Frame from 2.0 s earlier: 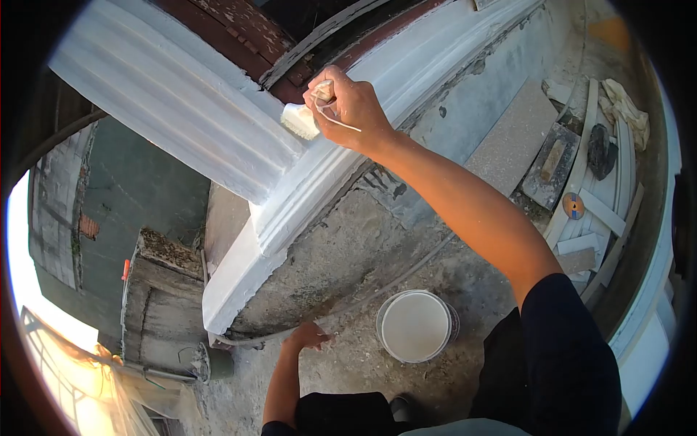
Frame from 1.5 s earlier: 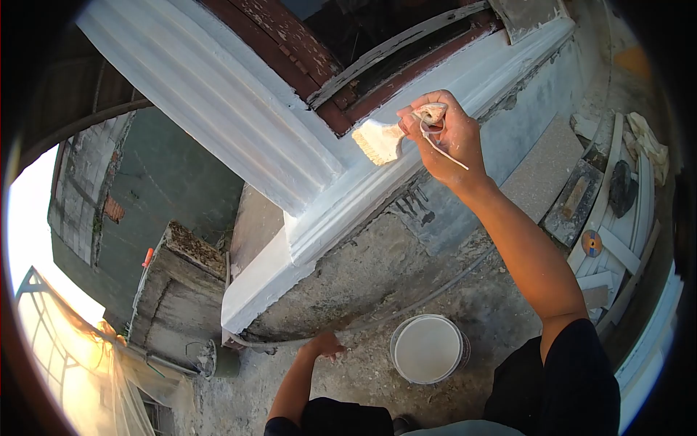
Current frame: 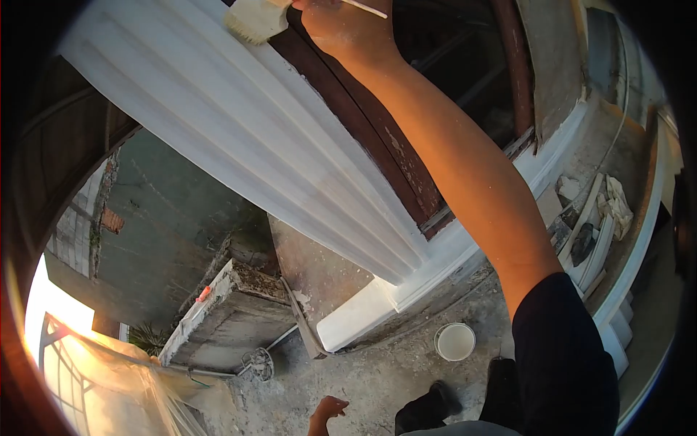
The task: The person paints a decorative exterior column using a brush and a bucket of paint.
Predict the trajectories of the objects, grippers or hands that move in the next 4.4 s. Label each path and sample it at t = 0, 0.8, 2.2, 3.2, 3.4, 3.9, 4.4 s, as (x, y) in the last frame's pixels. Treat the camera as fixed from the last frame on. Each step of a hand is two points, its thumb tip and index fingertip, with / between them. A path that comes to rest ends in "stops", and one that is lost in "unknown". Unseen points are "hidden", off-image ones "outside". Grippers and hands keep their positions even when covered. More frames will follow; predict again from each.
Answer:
white paintbrush: (270, 11) outside (396, 227) (455, 328) (419, 306) (504, 214) (442, 269)
left hand: (348, 402)/(345, 408) (362, 430)/(361, 432) outside (403, 432)/(400, 430) (420, 435)/(411, 431) outside/(424, 434) (444, 435)/(427, 433)
right hand: outside outside (422, 234)/(420, 236) (459, 333)/(465, 327) (424, 308)/(427, 304) (498, 219)/(501, 214) (447, 267)/(448, 264)

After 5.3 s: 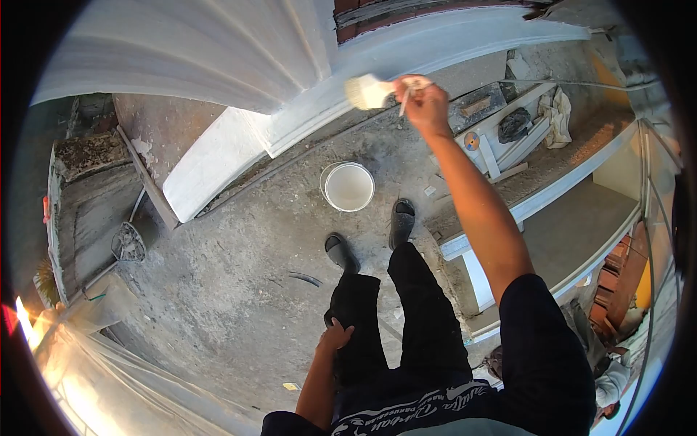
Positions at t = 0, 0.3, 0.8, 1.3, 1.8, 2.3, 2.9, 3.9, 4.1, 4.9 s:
white paintbrush: (381, 89) (423, 90) (379, 84) (300, 136) (470, 87) (349, 197) (352, 193) (348, 190) (346, 192) (399, 96)
right hand: (395, 87)/(397, 84) (430, 95)/(435, 88) (390, 74)/(396, 75) (305, 161)/(297, 148) (472, 93)/(477, 85) (353, 201)/(354, 195) (359, 193)/(362, 189) (350, 189)/(352, 188) (348, 192)/(350, 190) (412, 91)/(415, 89)

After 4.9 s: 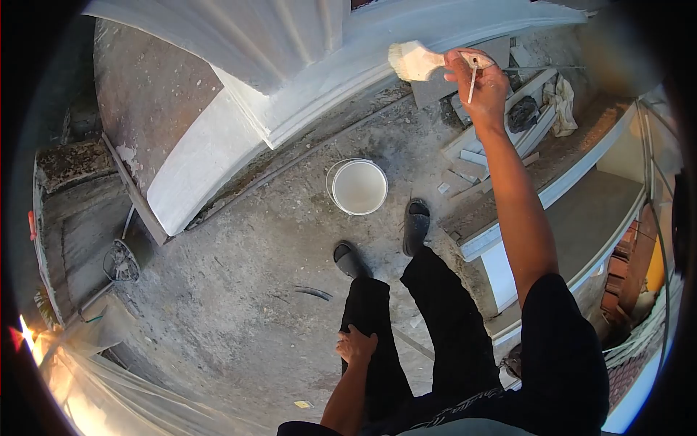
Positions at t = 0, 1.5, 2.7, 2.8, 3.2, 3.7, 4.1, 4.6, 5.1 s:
white paintbrush: (430, 61) (331, 89) (395, 43) (336, 96) (469, 44) (277, 172) (261, 149) (289, 132) (401, 64)
right hand: (447, 54)/(448, 54) (345, 90)/(351, 79) (390, 77)/(388, 68) (339, 132)/(334, 121) (479, 42)/(483, 40) (297, 208)/(283, 202) (287, 184)/(278, 183) (308, 132)/(313, 121) (405, 81)/(407, 68)

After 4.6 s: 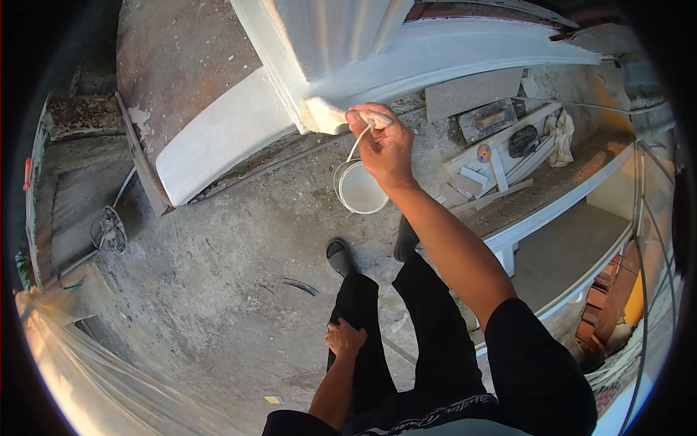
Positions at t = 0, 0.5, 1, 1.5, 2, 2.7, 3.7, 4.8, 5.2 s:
white paintbrush: (338, 118) (442, 80) (456, 86) (365, 104) (527, 78) (500, 64) (436, 92) (374, 134) (526, 80)
left hand: (362, 332)/(340, 324) (363, 331)/(341, 323) (365, 329)/(343, 321) (367, 330)/(344, 321) (370, 328)/(346, 319) stops
right hand: (355, 121)/(361, 112) (442, 95)/(446, 85) (470, 87)/(473, 86) (363, 129)/(364, 114) (528, 75)/(532, 73) (490, 75)/(493, 64) (457, 94)/(458, 90) (380, 157)/(389, 140) (531, 79)/(532, 79)

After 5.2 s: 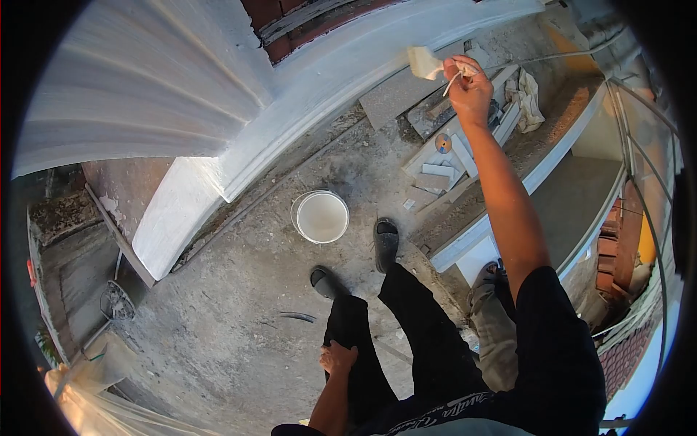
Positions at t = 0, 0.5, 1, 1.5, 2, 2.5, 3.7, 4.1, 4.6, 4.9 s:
white paintbrush: (437, 65) (252, 170) (433, 76) (337, 86) (221, 231) (388, 67) (421, 69) (226, 198) (396, 81) (239, 175)
right hand: (441, 63)/(444, 60) (259, 196)/(251, 185) (436, 76)/(440, 69) (346, 109)/(332, 98) (230, 244)/(227, 232) (403, 52)/(408, 52) (426, 73)/(431, 69) (240, 215)/(231, 208) (396, 82)/(401, 75) (255, 186)/(242, 180)

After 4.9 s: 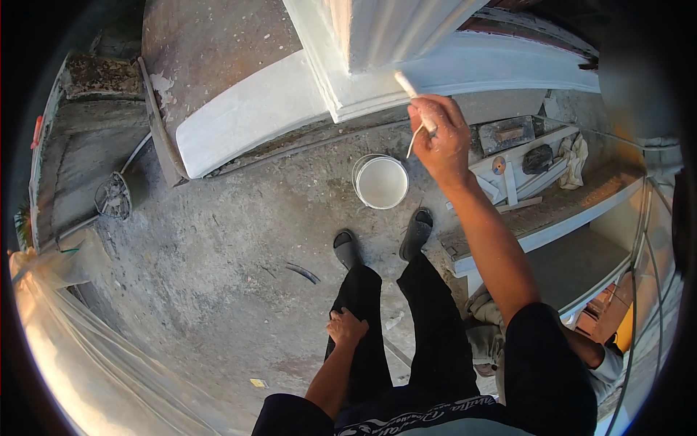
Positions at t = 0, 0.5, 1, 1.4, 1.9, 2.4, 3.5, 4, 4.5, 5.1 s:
white paintbrush: (414, 96) (470, 119) (396, 155) (563, 135) (508, 130) (572, 117) (386, 177) (393, 186) (385, 185) (472, 130)
left hand: (363, 323)/(343, 313) (358, 325)/(338, 314) (365, 323)/(342, 304) (370, 303)/(346, 284) (385, 298)/(360, 277) (396, 302)/(374, 278) (363, 310)/(345, 290) (366, 312)/(348, 292) (366, 311)/(349, 291) (364, 306)/(350, 290)
right hand: (420, 115)/(420, 102) (488, 137)/(492, 131) (403, 178)/(412, 165) (556, 140)/(558, 136) (502, 146)/(510, 135) (561, 119)/(573, 121) (377, 184)/(379, 181) (401, 189)/(397, 189) (396, 190)/(392, 189) (474, 149)/(479, 141)

